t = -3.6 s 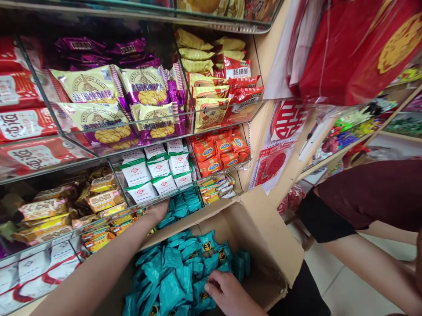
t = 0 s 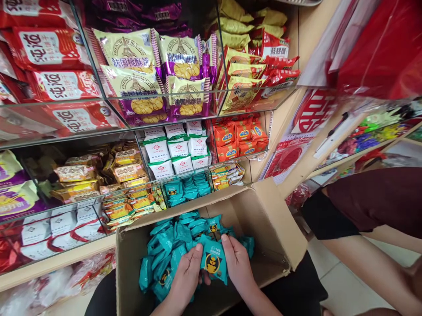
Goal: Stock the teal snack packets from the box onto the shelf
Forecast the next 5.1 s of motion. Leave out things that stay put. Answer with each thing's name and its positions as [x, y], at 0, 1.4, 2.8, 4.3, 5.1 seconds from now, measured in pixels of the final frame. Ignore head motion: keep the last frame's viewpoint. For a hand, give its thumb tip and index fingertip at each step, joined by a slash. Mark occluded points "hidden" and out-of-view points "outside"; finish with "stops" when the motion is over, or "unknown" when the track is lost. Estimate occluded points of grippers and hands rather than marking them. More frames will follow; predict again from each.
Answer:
left hand: [204, 244]/[210, 260] [179, 184]/[186, 179] [191, 208]/[197, 197] unknown
right hand: [223, 237]/[224, 252] [218, 263]/[216, 265] [215, 256]/[212, 235] [213, 258]/[216, 263] [219, 253]/[219, 251]

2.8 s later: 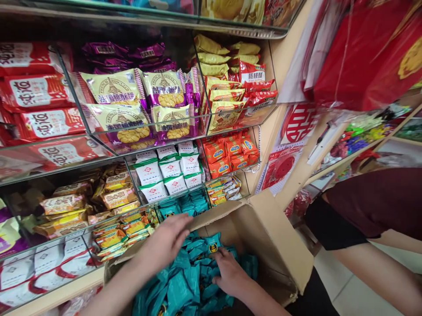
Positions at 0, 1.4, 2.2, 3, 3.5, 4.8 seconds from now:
teal snack packet: hidden [206, 281] [210, 277] [195, 233] [183, 213] hidden
right hand: [217, 286]/[213, 259] [212, 292]/[216, 297] [219, 285]/[219, 281] [220, 285]/[218, 286] [219, 294]/[219, 300] [247, 265]/[240, 266]

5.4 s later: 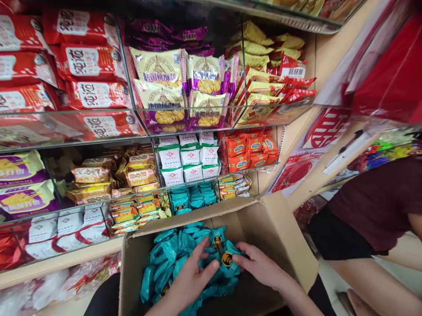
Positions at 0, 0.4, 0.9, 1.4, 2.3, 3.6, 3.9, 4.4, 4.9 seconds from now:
teal snack packet: [228, 257] [225, 263] [240, 237] [192, 203] hidden hidden hidden hidden hidden
teal snack packet: hidden hidden hidden hidden hidden hidden [220, 246] [230, 254] [230, 277]
left hand: [214, 262]/[211, 241] [220, 255]/[223, 257] [196, 244]/[199, 232] [163, 221]/[159, 233] [161, 222]/[161, 229] [188, 246]/[195, 242] [221, 247]/[217, 235] [222, 240]/[219, 249] [234, 279]/[230, 244]
right hand: [234, 257]/[232, 258] [232, 248]/[233, 265] [232, 245]/[237, 235] [194, 210]/[187, 202] [182, 215]/[181, 208] [287, 262]/[291, 236] [273, 235]/[264, 226] [240, 235]/[239, 250] [233, 250]/[228, 254]

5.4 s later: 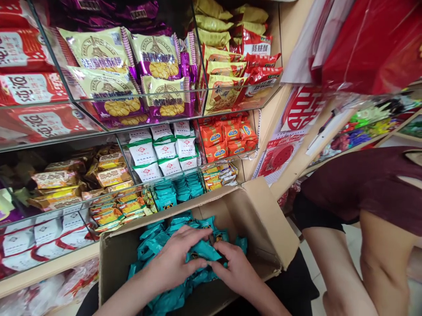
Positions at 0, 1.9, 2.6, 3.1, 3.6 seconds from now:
teal snack packet: [241, 245] [241, 245] [230, 248] [220, 250] [207, 258]
right hand: [211, 262]/[211, 262] [233, 253]/[231, 250] [235, 246]/[235, 246] [222, 263]/[219, 264] [214, 262]/[217, 270]

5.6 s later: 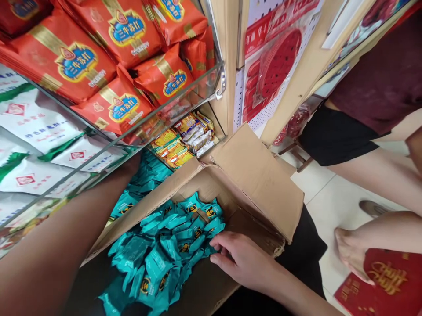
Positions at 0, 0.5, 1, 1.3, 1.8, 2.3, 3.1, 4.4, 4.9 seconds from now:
teal snack packet: hidden hidden hidden hidden [160, 289] outside outside hidden hidden

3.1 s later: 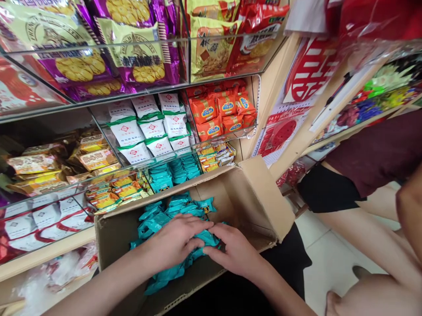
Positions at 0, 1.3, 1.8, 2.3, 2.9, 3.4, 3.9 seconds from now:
right hand: [207, 247]/[206, 239] [225, 234]/[221, 231] [224, 233]/[221, 230] [217, 220]/[218, 219] [221, 225]/[222, 221] [208, 231]/[211, 228] [205, 228]/[210, 231]

